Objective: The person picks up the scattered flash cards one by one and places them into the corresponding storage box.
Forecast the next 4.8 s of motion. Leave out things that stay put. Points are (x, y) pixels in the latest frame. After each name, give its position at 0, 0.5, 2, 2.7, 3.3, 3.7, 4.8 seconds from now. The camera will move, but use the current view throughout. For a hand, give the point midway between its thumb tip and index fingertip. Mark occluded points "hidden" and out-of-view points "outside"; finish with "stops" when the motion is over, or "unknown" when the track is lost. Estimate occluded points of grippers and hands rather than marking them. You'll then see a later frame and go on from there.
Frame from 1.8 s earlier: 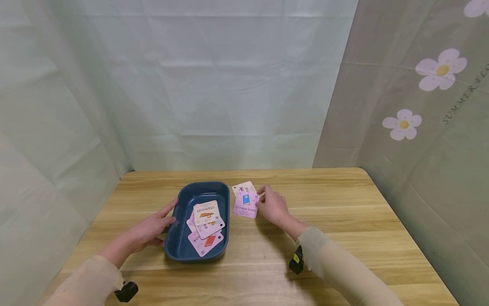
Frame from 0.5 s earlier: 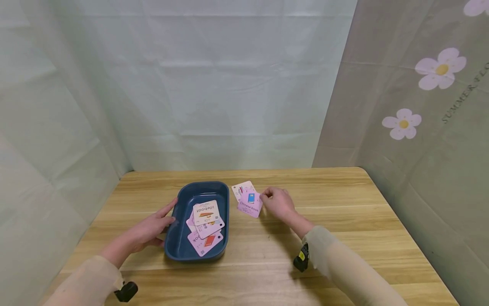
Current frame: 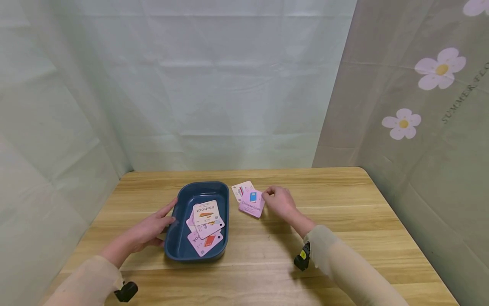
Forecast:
pink flash card with blue book picture: (252, 202) (254, 200) (259, 191) (261, 187) (258, 183) (253, 182) (235, 186)
right hand: (255, 196) (257, 193) (265, 185) (266, 182) (264, 179) (259, 177) (241, 180)

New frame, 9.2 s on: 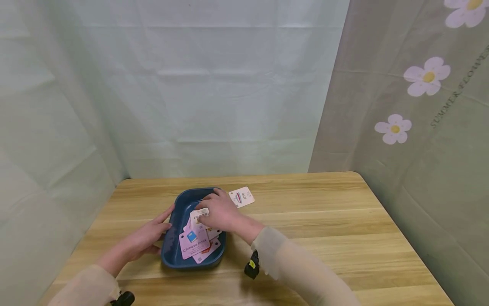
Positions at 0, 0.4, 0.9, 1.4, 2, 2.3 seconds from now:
right hand: (188, 215) (191, 204) (207, 183) (220, 176) (229, 169) (232, 170)

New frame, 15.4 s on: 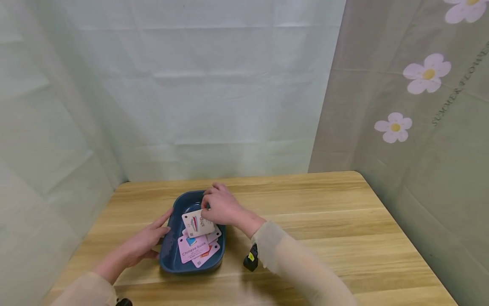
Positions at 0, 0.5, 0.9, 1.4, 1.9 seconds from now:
right hand: (196, 214) (196, 214) (196, 211) (196, 201) (206, 191)

